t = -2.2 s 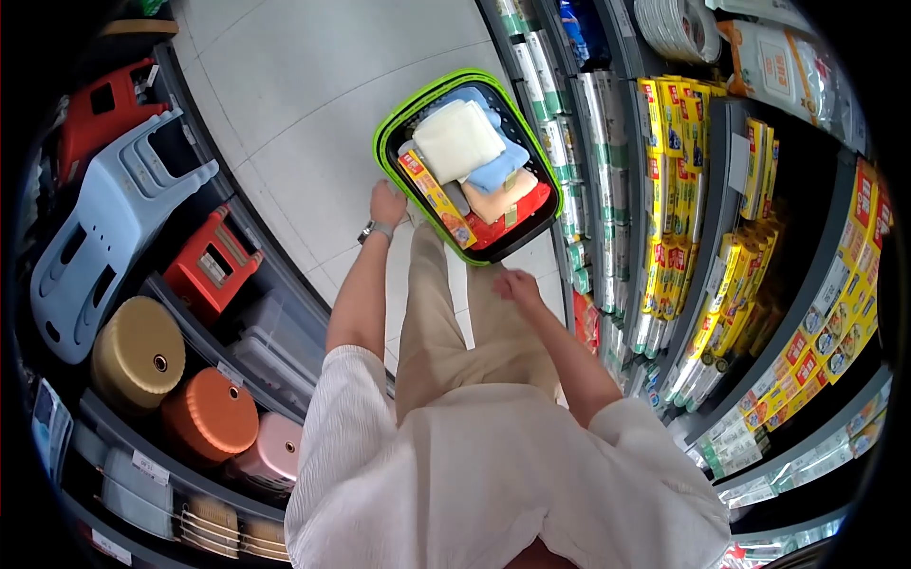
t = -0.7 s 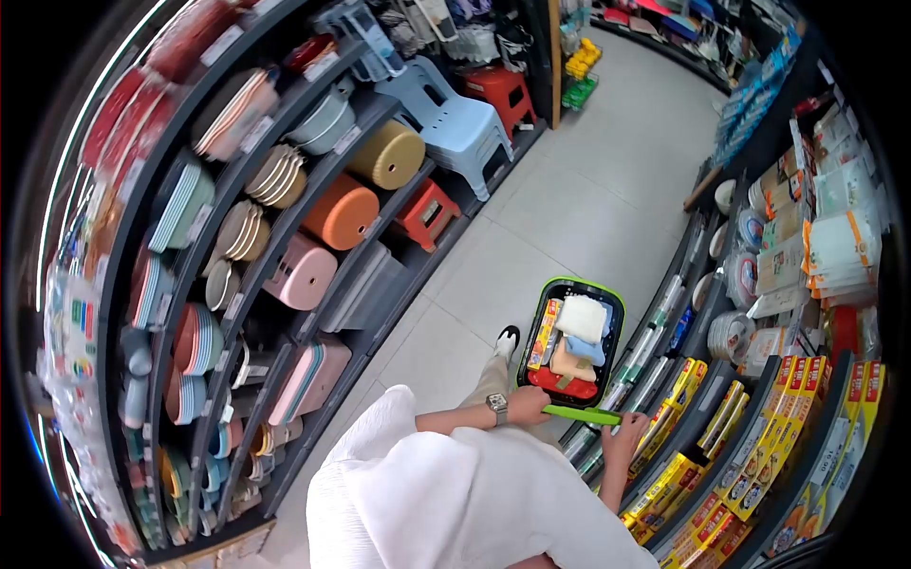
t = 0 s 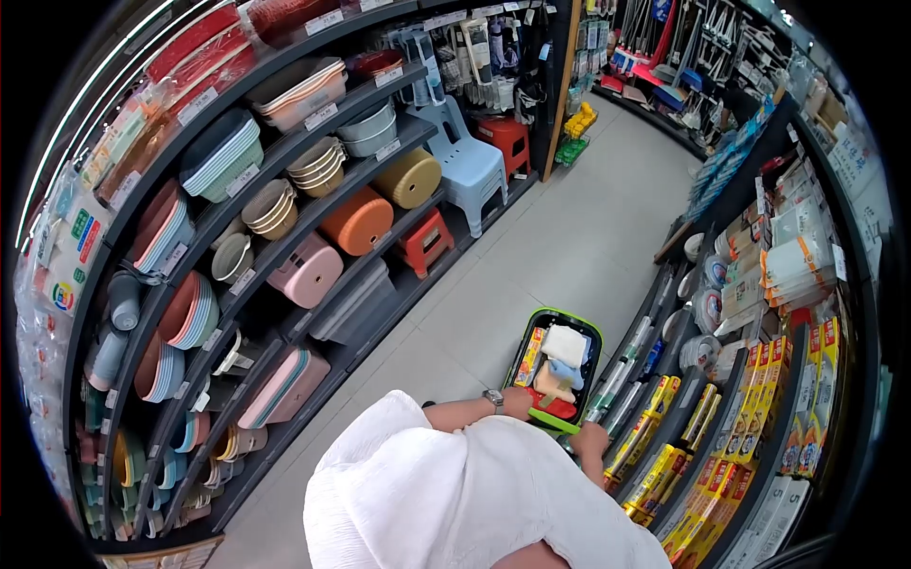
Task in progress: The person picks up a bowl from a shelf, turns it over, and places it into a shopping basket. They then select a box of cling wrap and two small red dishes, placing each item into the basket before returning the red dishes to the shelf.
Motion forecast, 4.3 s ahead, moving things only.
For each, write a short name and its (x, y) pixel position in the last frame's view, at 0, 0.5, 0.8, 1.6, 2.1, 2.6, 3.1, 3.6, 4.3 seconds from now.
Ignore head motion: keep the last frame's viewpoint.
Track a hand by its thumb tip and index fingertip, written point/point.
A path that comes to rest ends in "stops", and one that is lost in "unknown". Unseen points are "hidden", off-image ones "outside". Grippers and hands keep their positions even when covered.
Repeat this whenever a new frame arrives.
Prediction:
green and black shopping basket: (555, 367) (482, 370) (454, 367) (450, 368) (465, 364) (463, 344) (446, 292) (445, 262) (476, 234)
left hand: (526, 415)/(519, 412) (439, 356)/(440, 353) (384, 344)/(385, 343) (396, 475)/(393, 474) (435, 482)/(431, 477) (434, 465)/(433, 463) (406, 388)/(405, 387) (371, 325)/(372, 317) (421, 249)/(420, 234)
right hand: (577, 433)/(583, 431) (459, 405)/(476, 407) (406, 410)/(413, 415) (464, 485)/(467, 482) (493, 485)/(496, 481) (487, 475)/(491, 472) (465, 403)/(468, 401) (410, 351)/(422, 348) (447, 262)/(454, 272)

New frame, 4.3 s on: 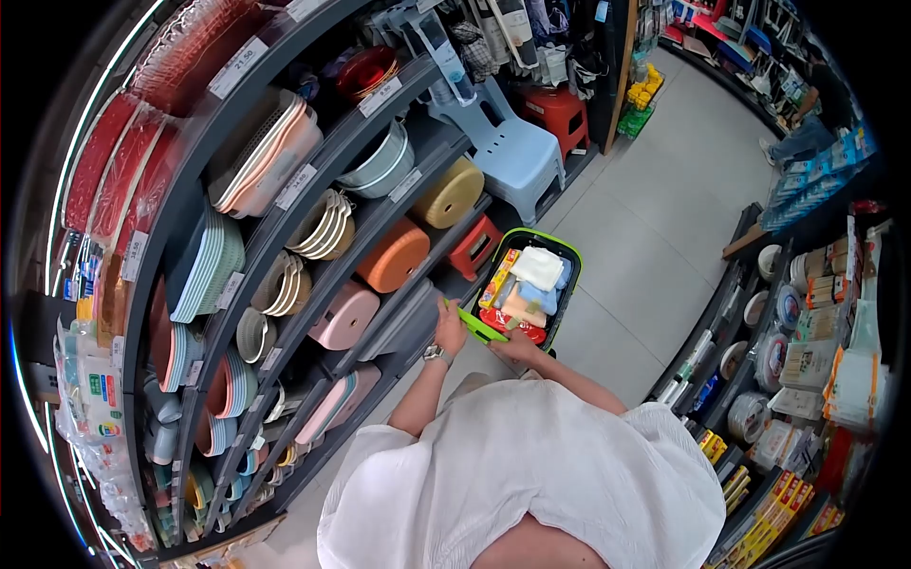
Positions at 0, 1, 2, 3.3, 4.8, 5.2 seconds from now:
green and black shopping basket: (527, 290) (515, 248) (526, 245) (520, 258) stops
left hand: (460, 321)/(458, 302) (451, 263)/(456, 244) (445, 350)/(439, 354) (529, 384)/(526, 392) (352, 76)/(344, 83) (350, 83)/(347, 92)
right hand: (490, 345)/(499, 352) (477, 292)/(488, 301) (555, 238)/(566, 230) (581, 249)/(586, 256) (382, 47)/(391, 41) (383, 48)/(395, 44)

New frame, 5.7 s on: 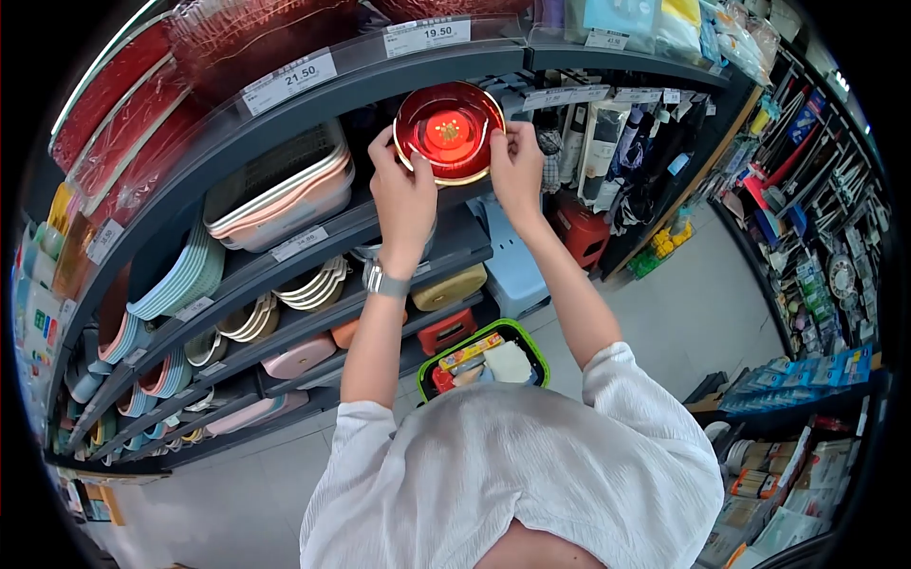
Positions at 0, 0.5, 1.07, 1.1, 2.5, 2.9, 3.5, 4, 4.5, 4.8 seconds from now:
small red dish with gold rim: (448, 132) (481, 333) (394, 295) (394, 295) (470, 332) (447, 339) hidden hidden hidden hidden
small red dish with gold rim: (448, 142) (480, 335) (498, 309) (498, 309) (474, 331) (464, 326) (451, 331) (440, 336) (443, 343) (432, 339)
left hand: (423, 151)/(401, 129) (449, 338)/(445, 331) (403, 305)/(411, 305) (401, 305)/(409, 305) (444, 325)/(440, 336) (458, 324)/(459, 321) (450, 311)/(478, 287) (456, 343)/(463, 315) (446, 349)/(458, 326) (433, 339)/(450, 317)
right hand: (498, 132)/(500, 132) (510, 324)/(502, 325) (536, 309)/(519, 314) (537, 309)/(519, 313) (496, 331)/(496, 328) (481, 359)/(488, 316) (463, 381)/(466, 343) (454, 383)/(459, 323) (448, 393)/(459, 307) (437, 392)/(458, 301)

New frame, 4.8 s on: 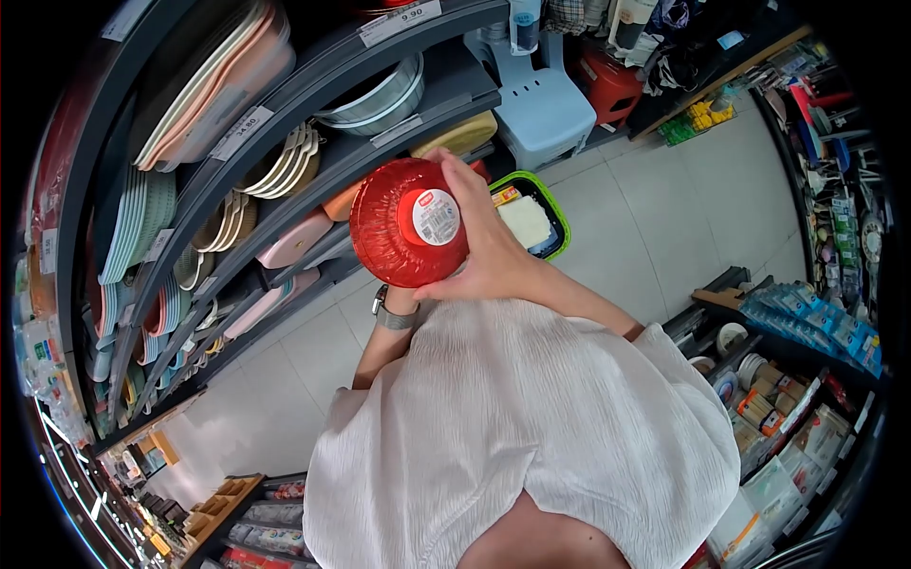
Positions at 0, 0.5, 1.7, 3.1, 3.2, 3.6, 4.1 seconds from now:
small red dish with gold rim: (411, 222) (414, 220) (416, 223) (445, 193) (424, 209) (404, 231) (406, 234)
left hand: (415, 220)/(439, 186) (415, 218)/(437, 185) (411, 213)/(434, 183) (383, 218)/(417, 181) (401, 223)/(423, 184) (424, 242)/(427, 197) (422, 240)/(423, 198)
right hand: (423, 292)/(439, 170) (422, 296)/(451, 163) (428, 296)/(443, 170) (446, 271)/(466, 152) (427, 283)/(448, 159) (420, 303)/(427, 176) (422, 308)/(415, 184)

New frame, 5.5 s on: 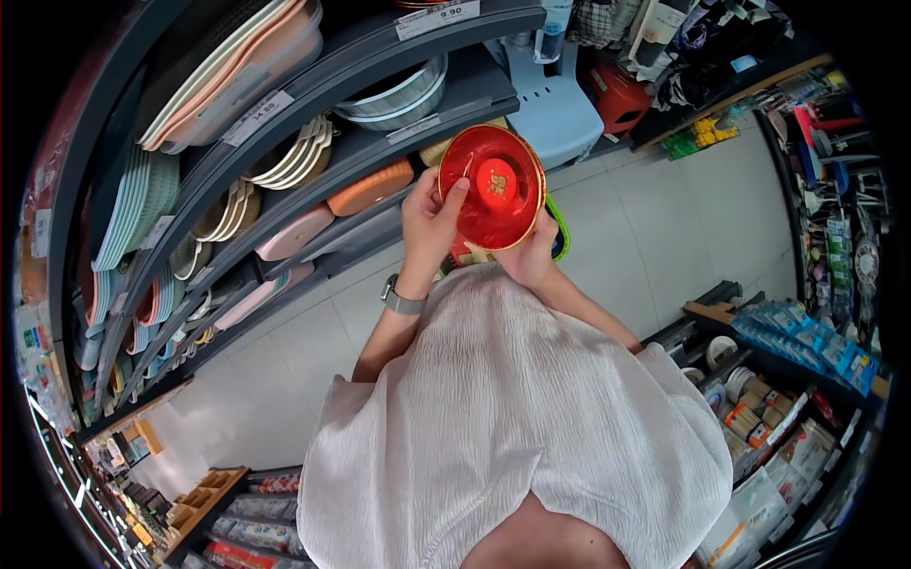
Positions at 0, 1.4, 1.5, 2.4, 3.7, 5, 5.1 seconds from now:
green and black shopping basket: (548, 235) (548, 235) (548, 235) (548, 235) (518, 223) (493, 242) (487, 249)
small red dish with gold rim: (491, 186) (461, 288) (457, 299) (499, 255) (518, 217) stops
left hand: (465, 181)/(462, 168) (444, 270)/(443, 266) (445, 281)/(443, 277) (505, 239)/(501, 242) (502, 263)/(500, 267) (403, 258)/(409, 251) (390, 271)/(394, 265)
right hand: (540, 205)/(490, 175) (480, 290)/(477, 290) (480, 295)/(475, 298) (526, 252)/(521, 260) (569, 233)/(569, 232) (434, 317)/(442, 319) (424, 328)/(435, 329)

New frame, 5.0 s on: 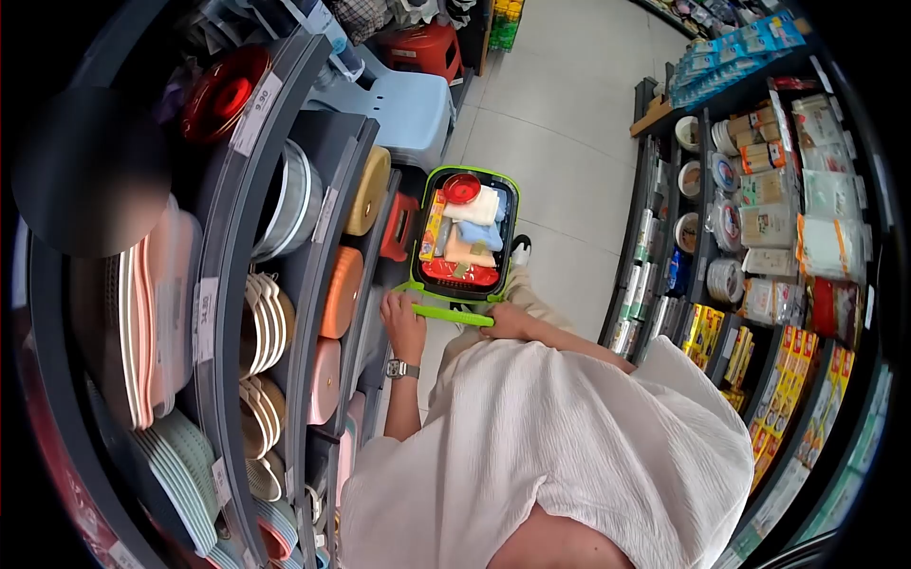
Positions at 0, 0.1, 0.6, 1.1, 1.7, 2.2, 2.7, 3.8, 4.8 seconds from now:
green and black shopping basket: (464, 232) (465, 238) (467, 263) (486, 295) (483, 320) (464, 358) (455, 398) (484, 456) (459, 488)
left hand: (416, 312)/(415, 302) (418, 331)/(416, 324) (436, 364)/(432, 366) (474, 429)/(468, 429) (471, 446)/(464, 443) (444, 485)/(436, 480) (440, 505)/(435, 501) (472, 532)/(471, 529) (430, 561)/(427, 558)
right hand: (483, 329)/(490, 324) (485, 344)/(493, 337) (507, 373)/(513, 367) (534, 424)/(537, 416) (531, 436)/(531, 431) (501, 470)/(502, 467) (494, 499)/(496, 495) (526, 530)/(528, 526) (476, 555)/(478, 553)

